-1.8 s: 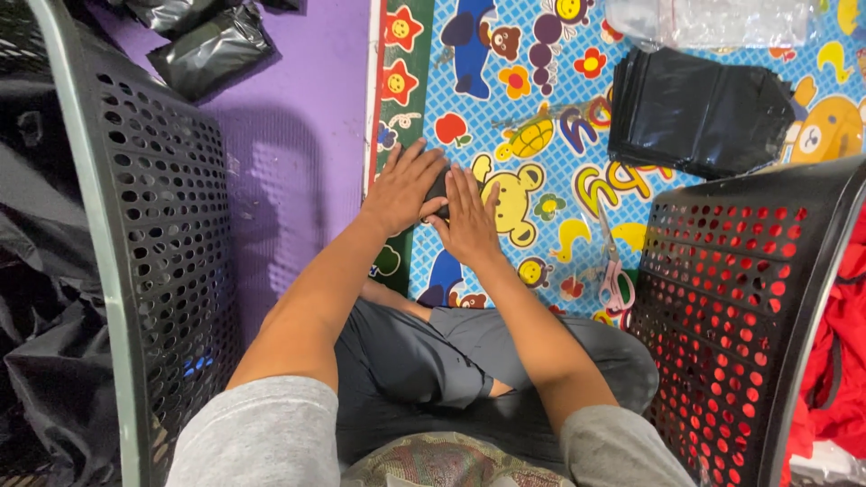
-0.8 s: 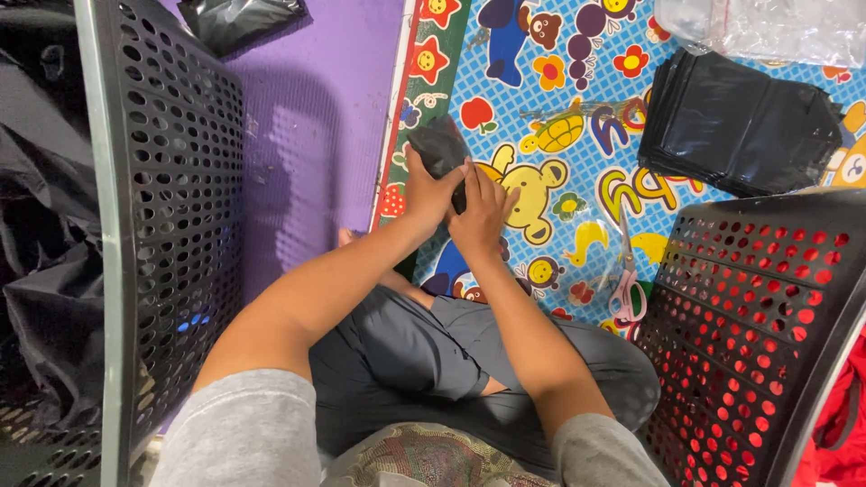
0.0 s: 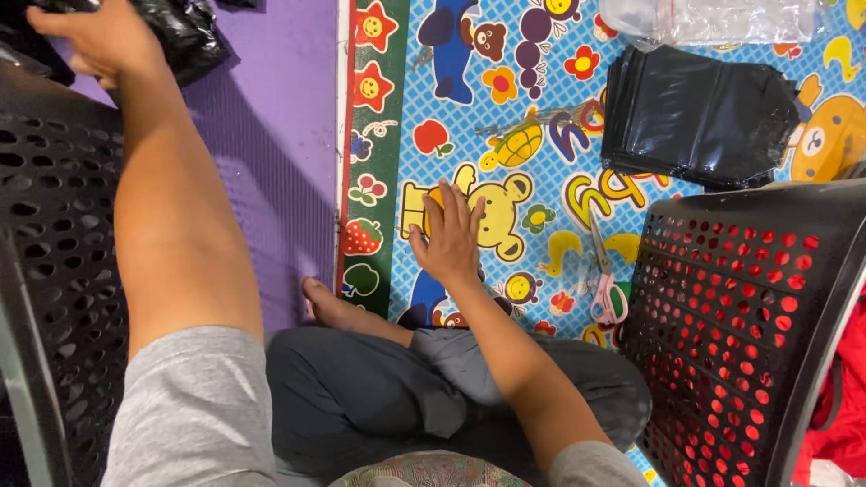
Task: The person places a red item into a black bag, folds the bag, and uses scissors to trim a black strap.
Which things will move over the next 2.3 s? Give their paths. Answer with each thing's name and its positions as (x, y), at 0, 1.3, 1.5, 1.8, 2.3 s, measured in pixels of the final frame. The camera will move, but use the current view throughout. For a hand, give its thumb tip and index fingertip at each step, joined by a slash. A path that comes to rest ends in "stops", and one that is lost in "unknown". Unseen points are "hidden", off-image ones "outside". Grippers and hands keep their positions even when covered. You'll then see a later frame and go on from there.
folded black plastic package: (61, 11) outside stops
clear plastic strip: hidden (561, 263) (552, 269) (529, 250) (619, 79)
left hand: outside/(31, 6) outside unknown
right hand: (413, 223)/(425, 198) (552, 218)/(551, 210) (554, 233)/(594, 216) (541, 242)/(546, 223) (632, 58)/(634, 59)

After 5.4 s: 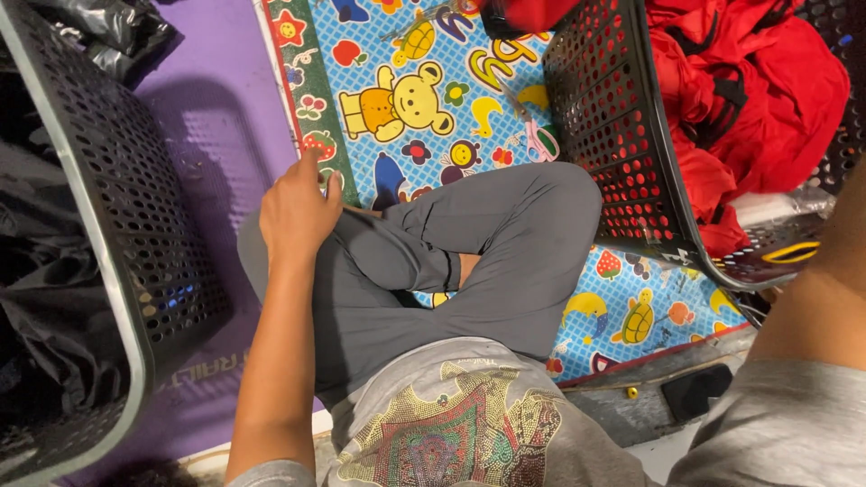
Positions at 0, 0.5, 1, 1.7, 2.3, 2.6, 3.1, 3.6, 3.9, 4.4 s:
red fabric cover with black trim: hidden hidden outside (324, 46) (370, 31) (369, 37) (331, 65) (367, 69) (356, 63) (383, 40)
left hand: (335, 177)/(321, 157) (409, 113)/(319, 38) outside (398, 85)/(392, 61) (278, 65)/(284, 59) (267, 65)/(274, 54) (407, 66)/(397, 36) (335, 47)/(337, 65) (304, 32)/(308, 51) (308, 29)/(312, 26)

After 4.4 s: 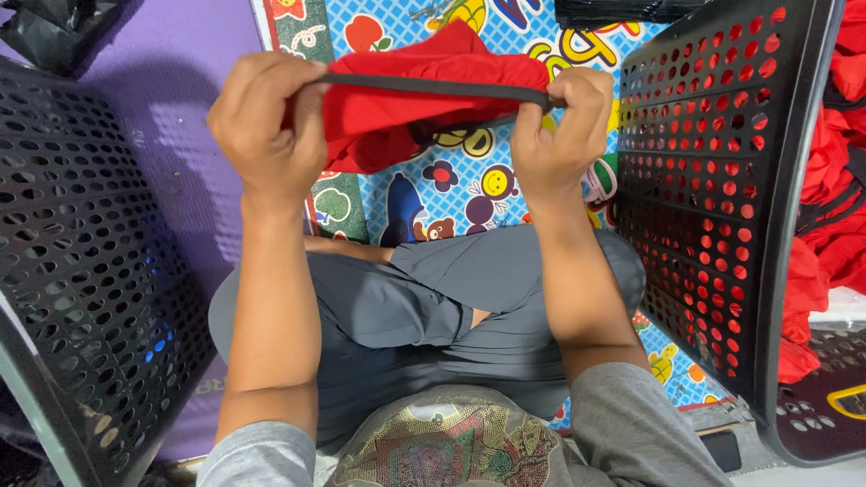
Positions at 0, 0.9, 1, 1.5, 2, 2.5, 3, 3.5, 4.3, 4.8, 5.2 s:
red fabric cover with black trim: (419, 92) (440, 92) (431, 94) (435, 74) (427, 103) (422, 123) (437, 101) (427, 88) (413, 94) (421, 103) (423, 121)
left hand: (308, 73)/(315, 72) (420, 135)/(419, 82) (431, 128)/(435, 114) (296, 86)/(300, 96) (321, 74)/(325, 69) (282, 89)/(287, 90) (363, 88)/(362, 94) (419, 117)/(426, 129) (413, 121)/(422, 120) (397, 115)/(390, 132) (411, 114)/(424, 124)
right hand: (555, 90)/(550, 92) (477, 105)/(474, 107) (464, 111)/(474, 119) (550, 84)/(545, 109) (497, 112)/(502, 106) (526, 100)/(511, 119) (479, 104)/(471, 103) (451, 114)/(442, 107) (466, 115)/(445, 119) (451, 119)/(448, 126) (451, 126)/(440, 135)

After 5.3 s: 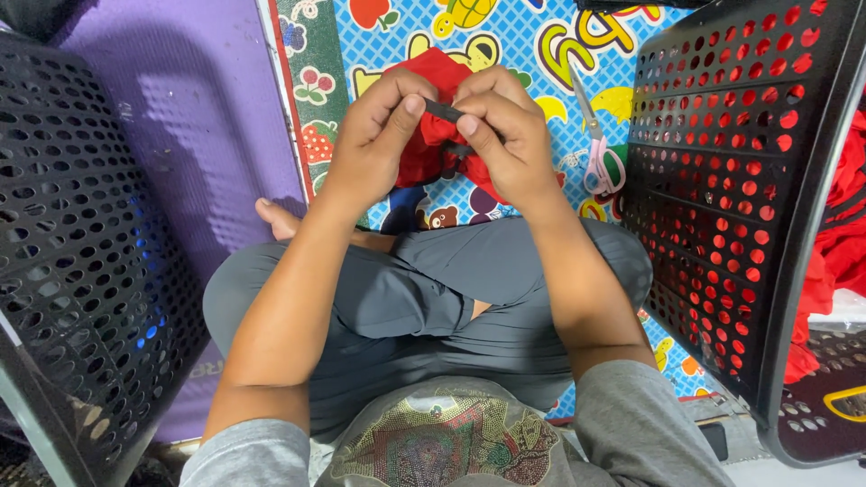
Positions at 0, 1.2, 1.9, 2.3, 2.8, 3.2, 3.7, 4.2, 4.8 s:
red fabric cover with black trim: (433, 111) (435, 144) (431, 145) (429, 146) (430, 146) (414, 146) (373, 159) (380, 154) (368, 152)
pink-handled scissors: (594, 130) (594, 130) (594, 130) (594, 130) (594, 130) (594, 130) (539, 103) (521, 100) (520, 98)
left hand: (420, 99)/(432, 115) (436, 120)/(441, 116) (439, 125)/(440, 119) (440, 129)/(438, 120) (438, 127)/(433, 118) (396, 100)/(382, 87) (365, 91)/(356, 72) (357, 80)/(351, 62) (347, 82)/(344, 70)
right hand: (464, 117)/(449, 121) (498, 81)/(483, 96) (447, 119)/(453, 122) (481, 93)/(476, 108) (488, 95)/(478, 105) (558, 97)/(574, 89) (563, 128)/(595, 92) (550, 121)/(570, 89) (545, 122)/(567, 99)

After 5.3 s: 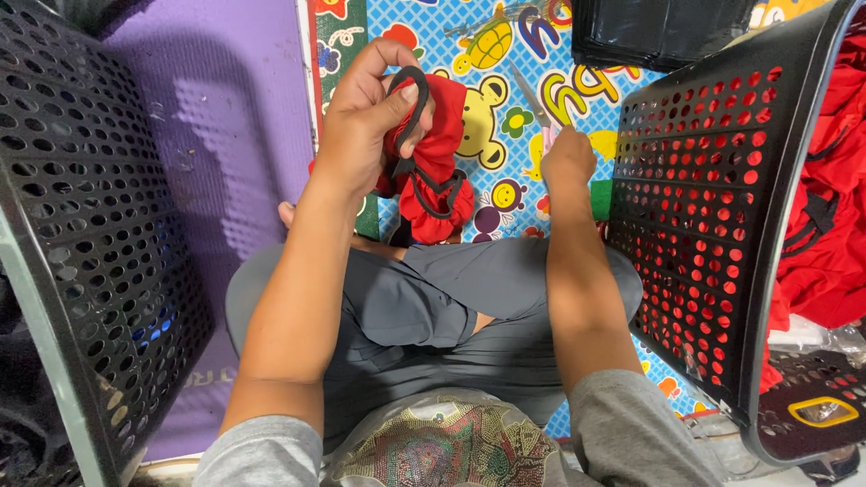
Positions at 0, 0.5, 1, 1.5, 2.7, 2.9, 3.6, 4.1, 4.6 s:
red fabric cover with black trim: (430, 152) (423, 140) (417, 142) (418, 171) (407, 151) (406, 143) (389, 130) (390, 127) (408, 121)
pink-handled scissors: (545, 122) (521, 91) (474, 117) (468, 123) (496, 117) (474, 127) (467, 130) (490, 121) (465, 124)
left hand: (419, 88)/(415, 77) (406, 71)/(393, 60) (391, 60)/(374, 47) (402, 83)/(389, 60) (398, 68)/(380, 60) (389, 60)/(371, 55) (378, 64)/(379, 64) (374, 64)/(376, 64) (367, 46)/(351, 44)
right hand: (550, 160)/(562, 140) (497, 160)/(511, 137) (473, 203)/(491, 161) (487, 189)/(500, 169) (489, 196)/(502, 157) (486, 204)/(486, 168) (485, 206)/(483, 182) (495, 192)/(495, 173) (481, 201)/(483, 168)

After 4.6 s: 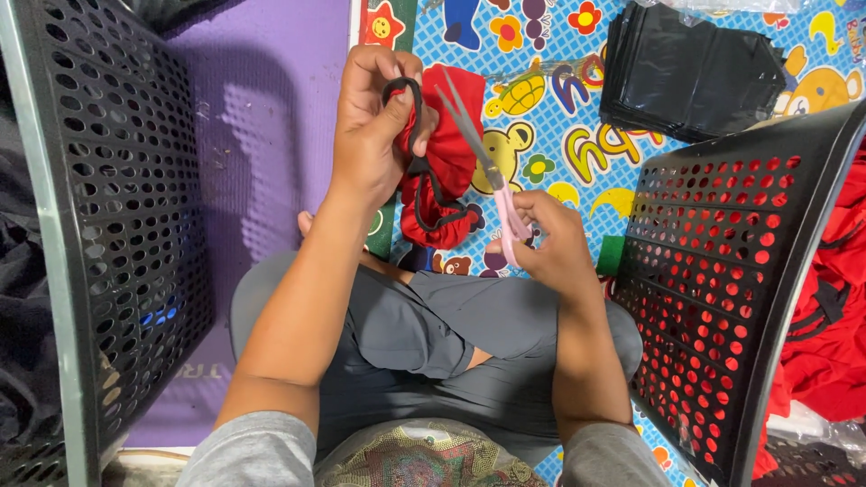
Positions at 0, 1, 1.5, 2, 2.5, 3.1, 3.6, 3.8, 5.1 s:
left hand: (412, 89)/(398, 85) (422, 98)/(405, 91) (421, 97)/(402, 91) (422, 101)/(405, 96) (422, 101)/(403, 94) (423, 100)/(404, 94) (428, 109)/(413, 100) stops
right hand: (494, 241)/(501, 211) (505, 229)/(502, 207) (496, 231)/(502, 213) (500, 228)/(502, 212) (511, 225)/(509, 206) (488, 232)/(507, 216) (498, 226)/(508, 210) (509, 226)/(510, 210) (503, 235)/(509, 215)

